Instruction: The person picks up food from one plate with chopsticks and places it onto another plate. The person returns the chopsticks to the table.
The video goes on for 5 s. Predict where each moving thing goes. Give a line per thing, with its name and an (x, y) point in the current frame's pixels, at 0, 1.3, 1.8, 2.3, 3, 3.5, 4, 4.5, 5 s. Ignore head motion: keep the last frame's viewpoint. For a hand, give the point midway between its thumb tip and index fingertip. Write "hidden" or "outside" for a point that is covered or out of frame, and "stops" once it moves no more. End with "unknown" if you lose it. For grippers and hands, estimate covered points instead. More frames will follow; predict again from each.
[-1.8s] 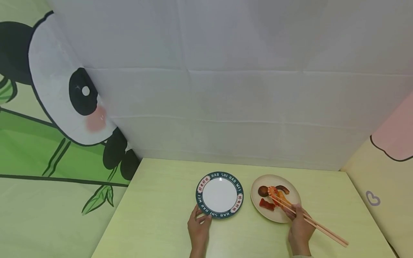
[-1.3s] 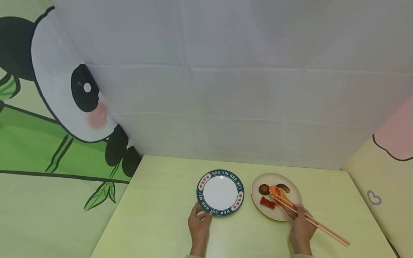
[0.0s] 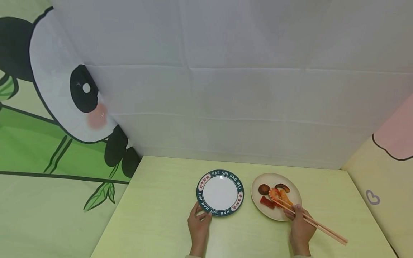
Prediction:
pair of wooden chopsticks: (308, 220) (308, 220) (307, 220) (311, 221) (313, 221) (308, 220) (300, 218) (291, 219) (286, 219)
right hand: (289, 203) (288, 203) (287, 204) (289, 203) (289, 201) (285, 200) (276, 200) (266, 201) (262, 202)

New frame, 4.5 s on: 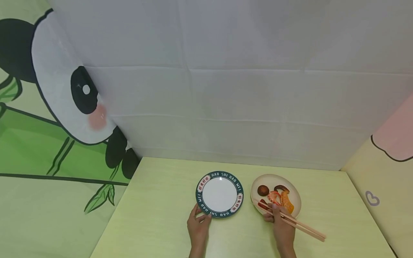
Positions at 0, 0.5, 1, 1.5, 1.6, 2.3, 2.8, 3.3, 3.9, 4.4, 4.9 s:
pair of wooden chopsticks: (290, 220) (285, 220) (281, 222) (274, 224) (273, 224) (267, 228) (264, 229) (261, 230) (259, 232) (255, 233) (252, 233)
right hand: (265, 203) (262, 204) (257, 206) (251, 208) (250, 208) (245, 212) (244, 214) (243, 217) (243, 219) (240, 222) (239, 224)

